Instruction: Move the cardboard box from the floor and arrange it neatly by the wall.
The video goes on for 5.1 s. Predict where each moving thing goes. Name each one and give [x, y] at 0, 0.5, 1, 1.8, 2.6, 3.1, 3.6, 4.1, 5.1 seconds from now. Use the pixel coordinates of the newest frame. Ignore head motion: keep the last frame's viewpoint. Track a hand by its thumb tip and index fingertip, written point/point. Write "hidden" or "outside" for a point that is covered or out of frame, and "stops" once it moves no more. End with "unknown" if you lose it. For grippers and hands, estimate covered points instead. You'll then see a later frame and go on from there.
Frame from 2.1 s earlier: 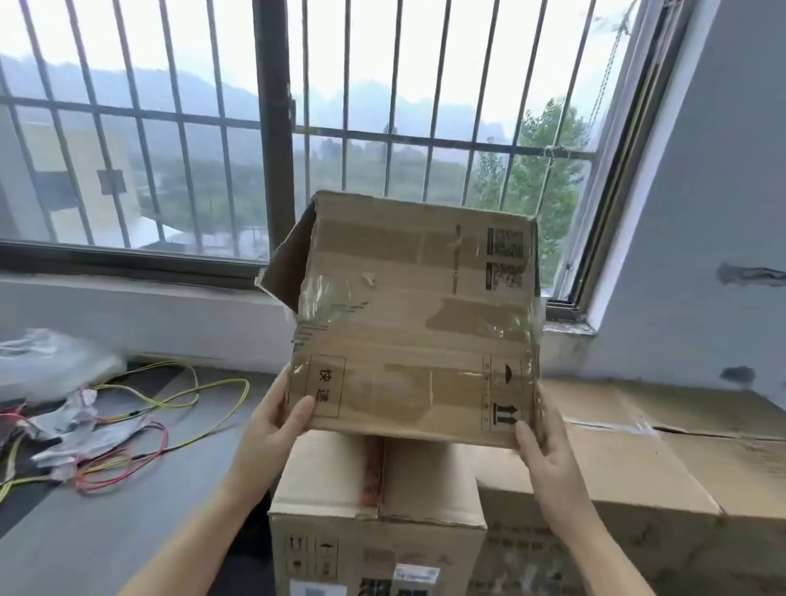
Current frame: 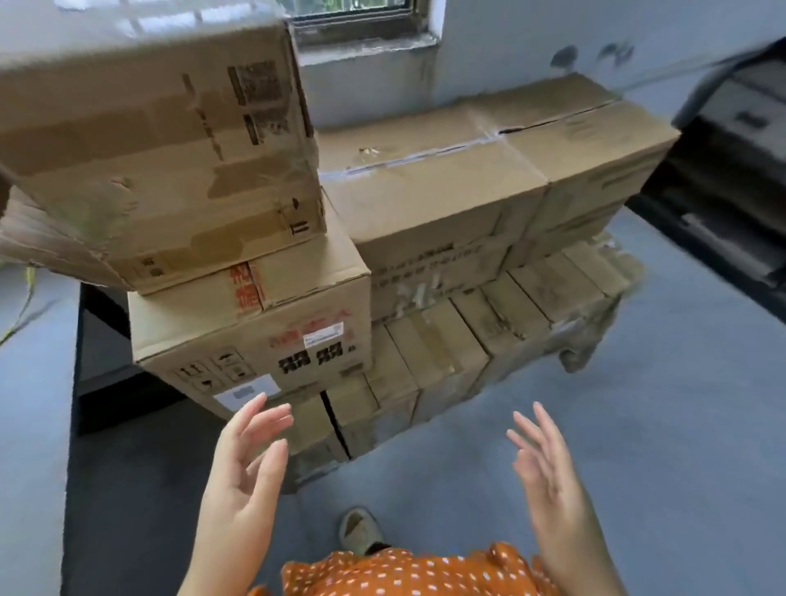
left hand: [279, 447]/[278, 395] outside/[661, 546] outside unknown
right hand: [520, 453]/[527, 402] outside unknown

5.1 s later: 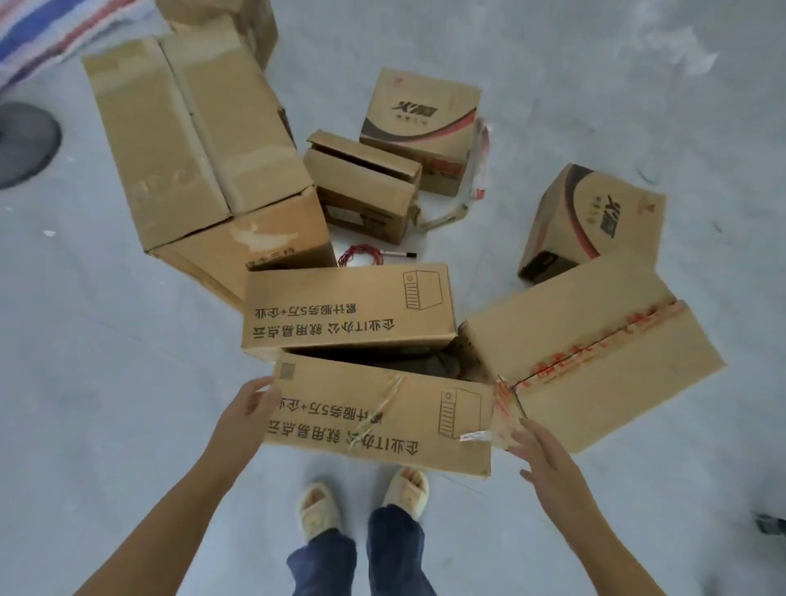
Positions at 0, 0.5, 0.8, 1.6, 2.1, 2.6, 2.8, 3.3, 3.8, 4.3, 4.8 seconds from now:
flat computer carton with crossed tape: [381, 412] [371, 426] [374, 433] [276, 516] outside hidden hidden hidden hidden hidden hidden
left hand: [276, 386]/[284, 381] [285, 344]/[276, 354] [292, 344]/[295, 364] outside unknown
right hand: [518, 426]/[503, 414] [483, 382]/[482, 390] [482, 382]/[481, 393] [414, 439]/[402, 443] outside/[165, 579] unknown

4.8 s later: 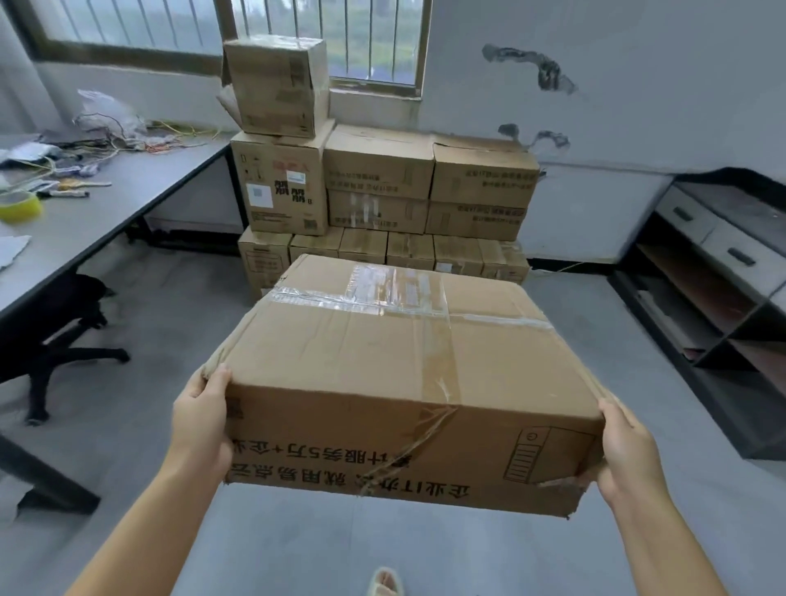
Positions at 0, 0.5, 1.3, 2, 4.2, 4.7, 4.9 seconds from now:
flat computer carton with crossed tape: [409, 381] [407, 193] [391, 80] [383, 82] [398, 92] hidden hidden
left hand: [222, 368]/[233, 358] [291, 217]/[297, 212] [322, 90]/[325, 88] [329, 96]/[325, 103] [370, 148]/[385, 143] [383, 218]/[397, 213] [403, 251]/[416, 248]
right hand: [604, 406]/[589, 390] [526, 233]/[520, 226] [468, 107]/[469, 106] [442, 112]/[444, 112] [387, 201]/[405, 196] [307, 323]/[324, 317] [299, 340]/[310, 345]

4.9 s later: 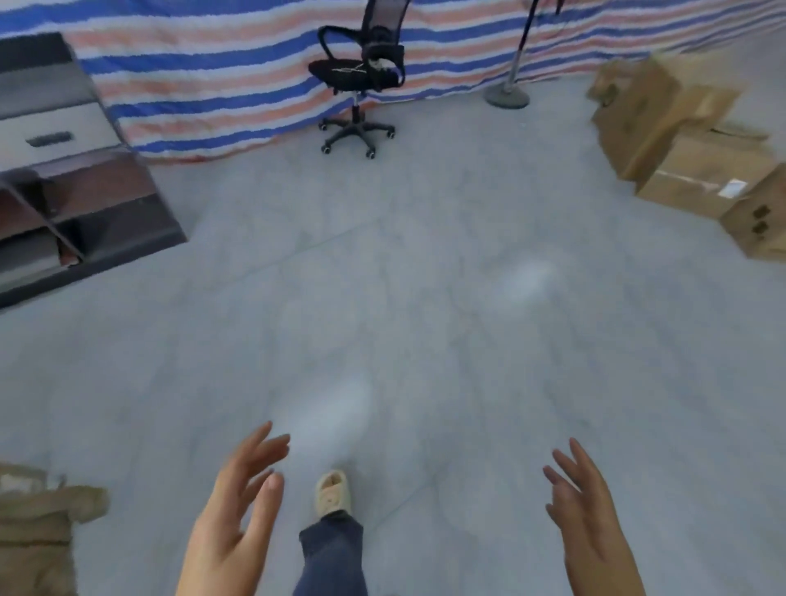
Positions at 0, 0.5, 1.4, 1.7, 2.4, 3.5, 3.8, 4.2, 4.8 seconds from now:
left hand: [283, 466]/[281, 430] [387, 222]/[395, 203] [627, 124]/[636, 112] [648, 107]/[665, 92] [719, 60]/[731, 50] outside [775, 31]/[778, 26] [731, 80]/[727, 81] [677, 128]/[667, 138]
right hand: [553, 480]/[560, 439] [567, 288]/[582, 268] [782, 176]/outside outside outside outside outside outside [764, 146]/[758, 158]

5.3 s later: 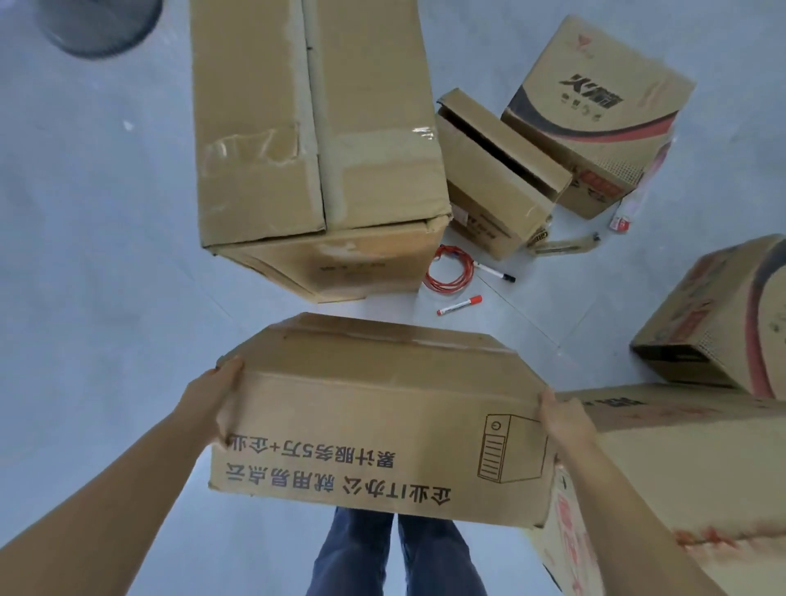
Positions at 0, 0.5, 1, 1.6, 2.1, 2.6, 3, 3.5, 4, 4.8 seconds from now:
flat computer carton with single tape strip: [383, 418] [346, 469] outside hidden hidden hidden hidden hidden hidden hidden
left hand: [238, 359]/[221, 374] outside unknown
right hand: [545, 390]/[561, 406] [536, 413]/[554, 409] outside/[370, 572] unknown

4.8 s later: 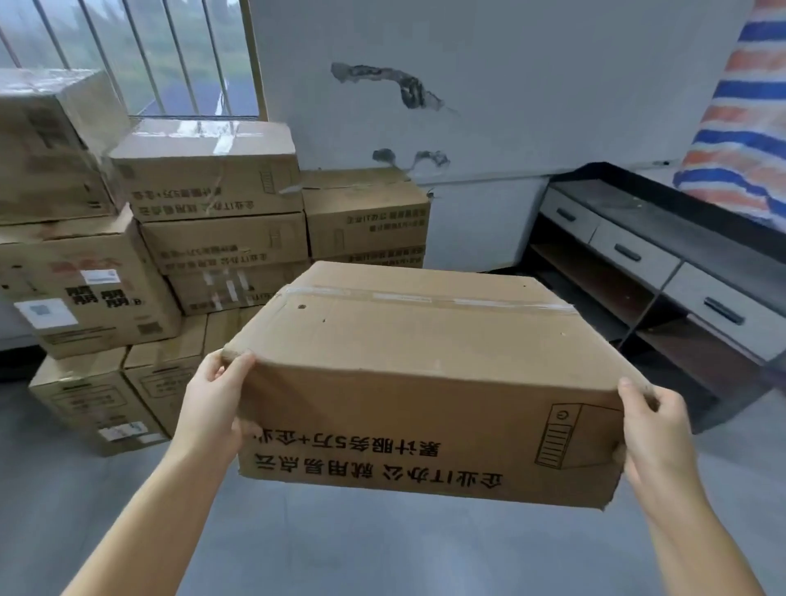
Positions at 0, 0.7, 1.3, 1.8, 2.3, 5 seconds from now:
flat computer carton with single tape strip: [427, 381] [419, 172] [390, 155] [391, 119] [374, 147] hidden
left hand: [248, 355]/[254, 359] [321, 173]/[318, 168] [324, 153]/[323, 157] [322, 121]/[314, 121] [323, 151]/[300, 146] [679, 390]/[714, 392]
right hand: [625, 381]/[619, 391] [521, 157]/[523, 162] [462, 146]/[470, 149] [462, 110]/[466, 113] [435, 150]/[442, 149] outside

